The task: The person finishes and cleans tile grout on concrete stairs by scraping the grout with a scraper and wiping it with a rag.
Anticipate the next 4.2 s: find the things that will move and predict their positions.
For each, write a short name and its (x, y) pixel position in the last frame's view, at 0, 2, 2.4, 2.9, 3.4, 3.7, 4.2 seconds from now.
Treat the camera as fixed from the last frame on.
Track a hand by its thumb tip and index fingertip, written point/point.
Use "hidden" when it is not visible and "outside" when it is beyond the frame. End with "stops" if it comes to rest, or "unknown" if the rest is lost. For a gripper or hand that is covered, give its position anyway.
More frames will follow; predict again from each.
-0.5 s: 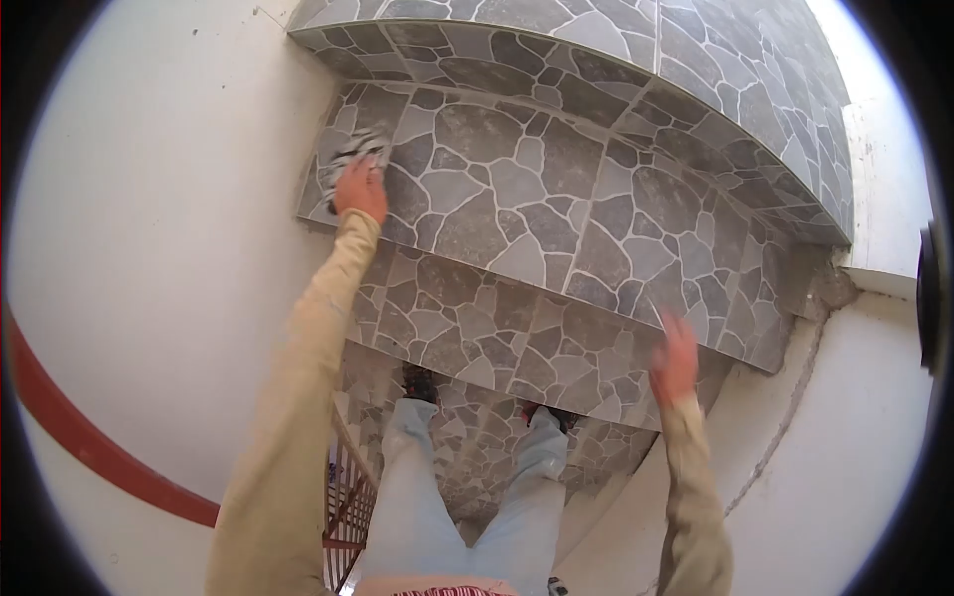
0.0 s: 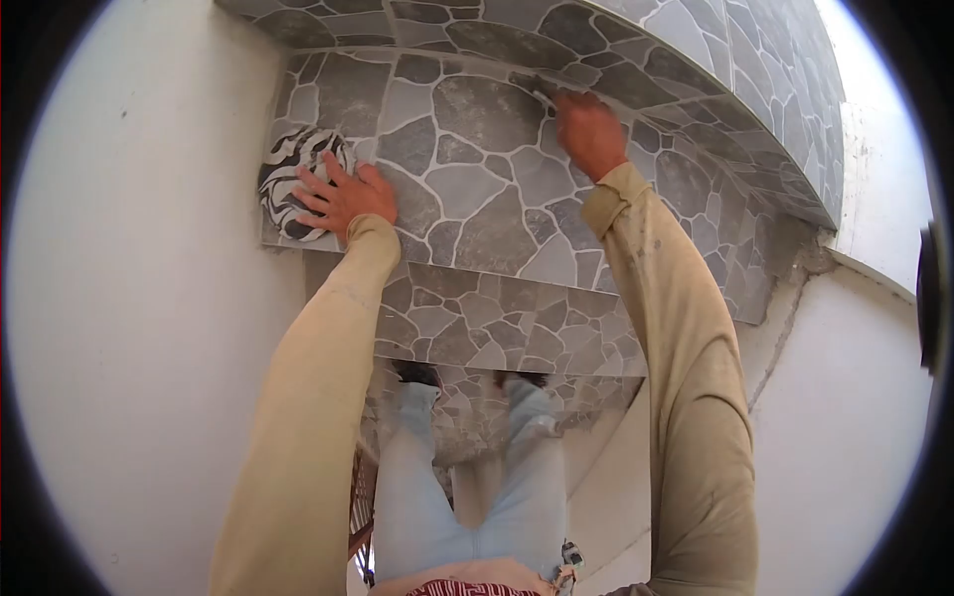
black grout scraper with white handle: (546, 94) (558, 183) (559, 167) (553, 159) (500, 93) stops
left hand: (361, 167)/(322, 155) (359, 167)/(319, 155) (342, 172)/(301, 153) (340, 171)/(301, 153) unknown
right hand: (565, 118)/(558, 102) (559, 179)/(554, 142) (561, 185)/(559, 140) (556, 175)/(554, 135) (503, 106)/(489, 81) (506, 98)/(493, 74) (504, 97)/(494, 75)

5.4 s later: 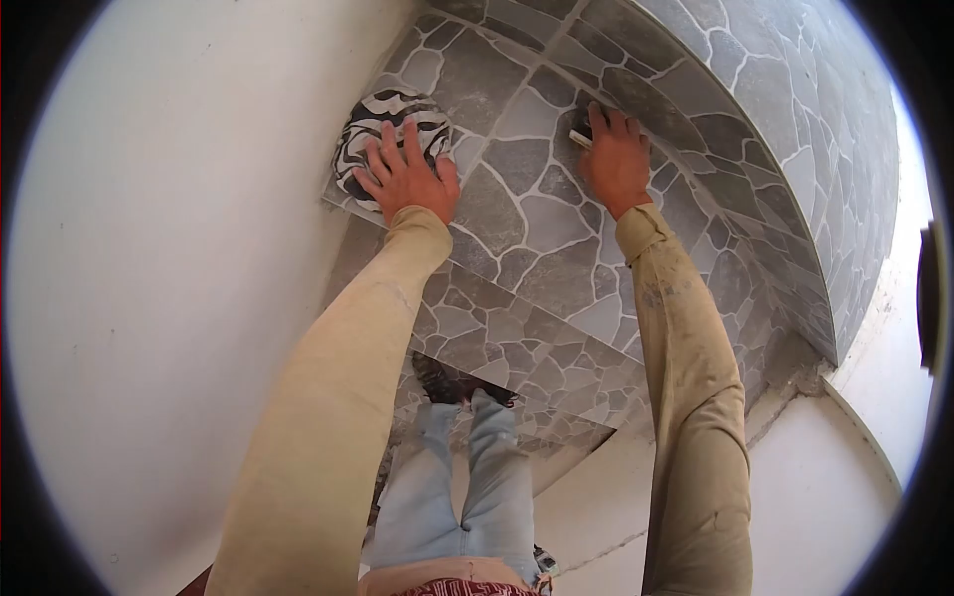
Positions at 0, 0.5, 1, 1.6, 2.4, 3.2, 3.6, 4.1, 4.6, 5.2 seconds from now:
black grout scraper with white handle: (596, 136) (595, 139) (595, 135) (606, 135) (612, 144) (598, 152) (609, 150) (605, 144) (598, 126) (571, 126)
right hand: (596, 148)/(596, 110) (587, 146)/(594, 105) (586, 144)/(591, 106) (587, 130)/(592, 114) (589, 140)/(592, 119) (574, 150)/(577, 126) (586, 146)/(590, 125) (583, 138)/(592, 112) (568, 124)/(574, 101) (551, 115)/(552, 97)

